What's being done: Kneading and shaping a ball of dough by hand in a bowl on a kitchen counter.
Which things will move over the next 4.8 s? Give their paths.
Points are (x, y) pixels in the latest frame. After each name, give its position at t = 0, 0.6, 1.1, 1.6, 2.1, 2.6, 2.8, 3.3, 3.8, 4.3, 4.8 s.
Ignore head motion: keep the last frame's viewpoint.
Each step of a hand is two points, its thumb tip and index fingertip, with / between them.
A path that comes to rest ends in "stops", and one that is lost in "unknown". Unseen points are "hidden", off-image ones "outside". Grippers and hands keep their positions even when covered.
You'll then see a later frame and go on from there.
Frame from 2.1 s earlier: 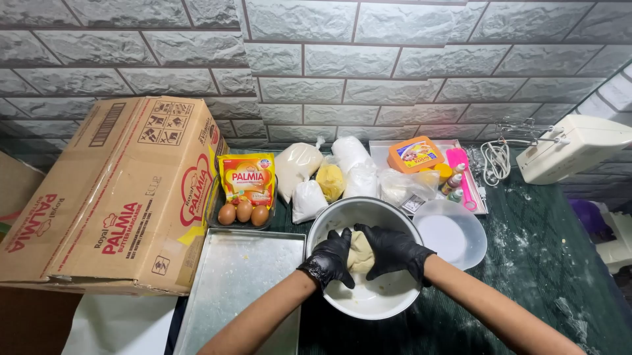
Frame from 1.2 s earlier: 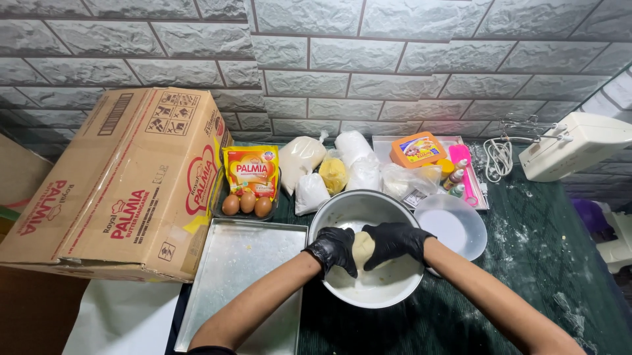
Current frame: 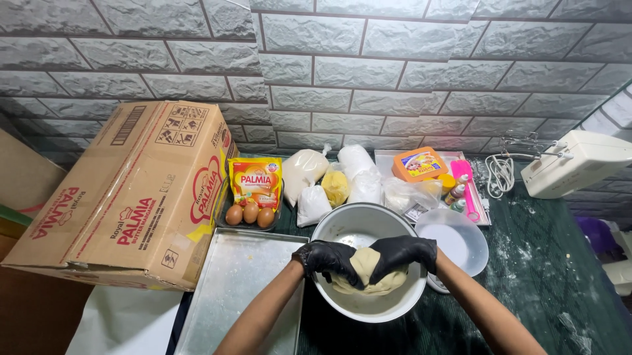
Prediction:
pale ball of dough: (366, 269) (378, 220) (378, 231) (378, 243) (383, 245) (378, 254) (378, 254) (376, 249) (376, 251) (366, 248) (362, 254)
left hand: (356, 284)/(367, 263) (362, 212)/(354, 185) (355, 215)/(347, 224) (340, 206)/(337, 207) (362, 213)/(360, 213) (354, 222)/(361, 226) (345, 217)/(353, 235) (347, 221)/(353, 235) (351, 221)/(355, 233) (320, 218)/(341, 229) (327, 216)/(324, 214)
right hand: (320, 282)/(321, 262) (392, 218)/(399, 189) (418, 212)/(392, 197) (416, 215)/(407, 219) (414, 219)/(410, 228) (405, 236)/(407, 254) (405, 238)/(401, 248) (405, 225)/(386, 194) (401, 235)/(407, 208) (392, 224)/(385, 233) (367, 225)/(367, 227)

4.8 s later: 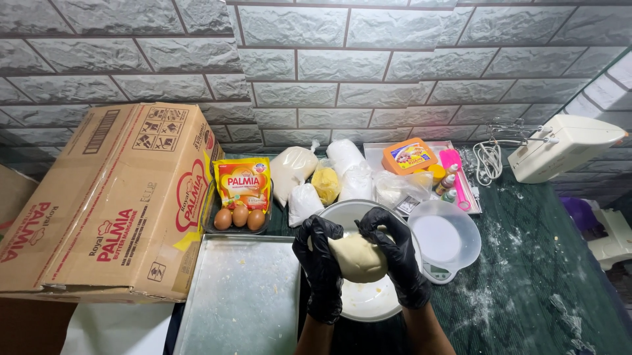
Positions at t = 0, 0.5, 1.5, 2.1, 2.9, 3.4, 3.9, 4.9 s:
pale ball of dough: (357, 256) (371, 260) (360, 268) (364, 260) (359, 248) (362, 260) (363, 267) (360, 258)
left hand: (319, 218)/(317, 217) (358, 241)/(352, 242) (355, 265)/(345, 257) (351, 279)/(349, 246) (352, 273)/(347, 234) (355, 299)/(351, 235) (357, 284)/(350, 257) (357, 250)/(350, 246)
right hand: (361, 227)/(362, 228) (373, 220)/(376, 236) (366, 292)/(355, 258) (369, 288)/(369, 244) (363, 267)/(356, 226) (371, 292)/(356, 226) (373, 281)/(354, 264) (369, 275)/(369, 252)

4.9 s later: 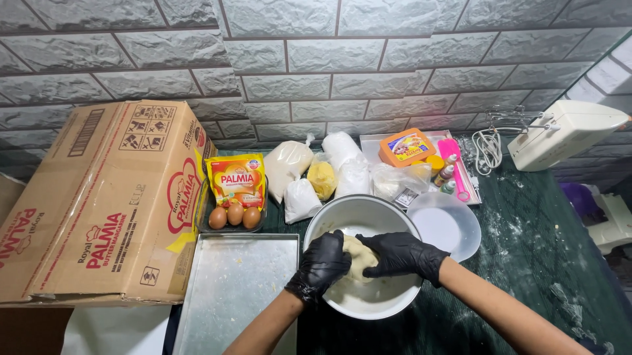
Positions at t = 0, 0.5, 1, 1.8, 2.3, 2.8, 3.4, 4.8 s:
left hand: (352, 251)/(346, 246) (341, 247)/(335, 244) (344, 245)/(342, 240) (346, 275)/(344, 229) (352, 281)/(349, 252) (346, 291)/(349, 231) (336, 275)/(339, 241) (346, 259)/(340, 230)
right hand: (365, 276)/(365, 252) (360, 290)/(361, 233) (356, 285)/(366, 237) (352, 247)/(354, 210) (375, 276)/(375, 256) (371, 291)/(359, 227) (364, 267)/(354, 239) (358, 268)/(359, 240)

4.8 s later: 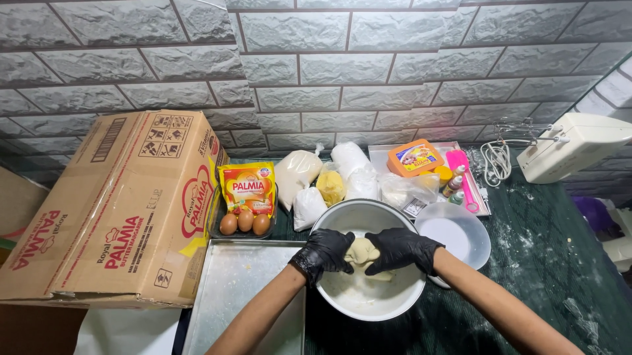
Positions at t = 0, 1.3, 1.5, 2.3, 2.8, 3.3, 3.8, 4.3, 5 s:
left hand: (354, 267)/(349, 238) (349, 292)/(348, 231) (350, 288)/(350, 241) (358, 264)/(355, 243) (362, 237)/(351, 236) (345, 264)/(348, 245) (356, 279)/(351, 247) (349, 283)/(348, 236) (363, 257)/(346, 239)
right hand: (366, 275)/(367, 248) (373, 273)/(367, 254) (362, 259)/(375, 265) (371, 246)/(374, 239) (368, 290)/(364, 239) (369, 283)/(366, 243) (368, 286)/(363, 245) (358, 268)/(364, 263) (366, 279)/(355, 240)

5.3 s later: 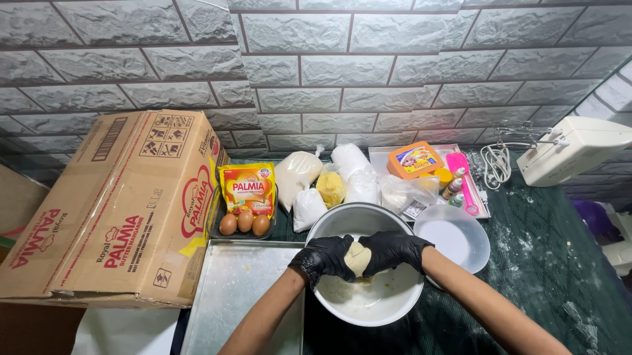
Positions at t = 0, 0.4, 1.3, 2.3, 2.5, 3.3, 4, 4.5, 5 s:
pale ball of dough: (357, 258) (359, 260) (360, 273) (364, 244) (365, 245) (359, 265) (355, 260) (356, 247) (359, 252)
left hand: (359, 283)/(351, 240) (362, 269)/(348, 239) (349, 261)/(347, 235) (351, 255)/(360, 228) (358, 248)/(364, 238) (351, 278)/(349, 249) (347, 263)/(353, 251) (354, 249)/(344, 238) (357, 258)/(351, 243)
right hand: (364, 276)/(358, 242) (370, 270)/(365, 238) (361, 276)/(362, 255) (361, 253)/(370, 235) (363, 231)/(368, 234) (367, 285)/(368, 253) (362, 277)/(358, 249) (367, 269)/(357, 228) (360, 263)/(362, 253)

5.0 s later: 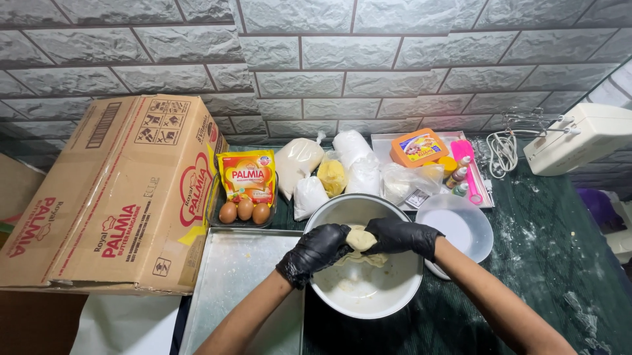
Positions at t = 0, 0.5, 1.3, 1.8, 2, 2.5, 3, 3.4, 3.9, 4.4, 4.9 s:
pale ball of dough: (360, 245) (353, 250) (350, 244) (356, 254) (364, 251) (358, 253) (355, 255) (359, 262) (355, 250) (358, 260) (363, 266)
left hand: (359, 250)/(353, 235) (351, 242)/(339, 242) (344, 261)/(344, 215) (333, 255)/(337, 230) (336, 269)/(341, 230) (351, 273)/(346, 237) (345, 282)/(342, 239) (354, 283)/(349, 246) (357, 252)/(340, 228) (347, 289)/(345, 240) (355, 276)/(349, 251)
right hand: (361, 256)/(363, 245) (367, 281)/(361, 218) (370, 280)/(355, 219) (367, 272)/(361, 254) (357, 261)/(362, 254) (368, 273)/(352, 235) (365, 275)/(357, 231) (365, 285)/(360, 252) (352, 274)/(374, 240) (369, 288)/(356, 233) (366, 277)/(361, 251)

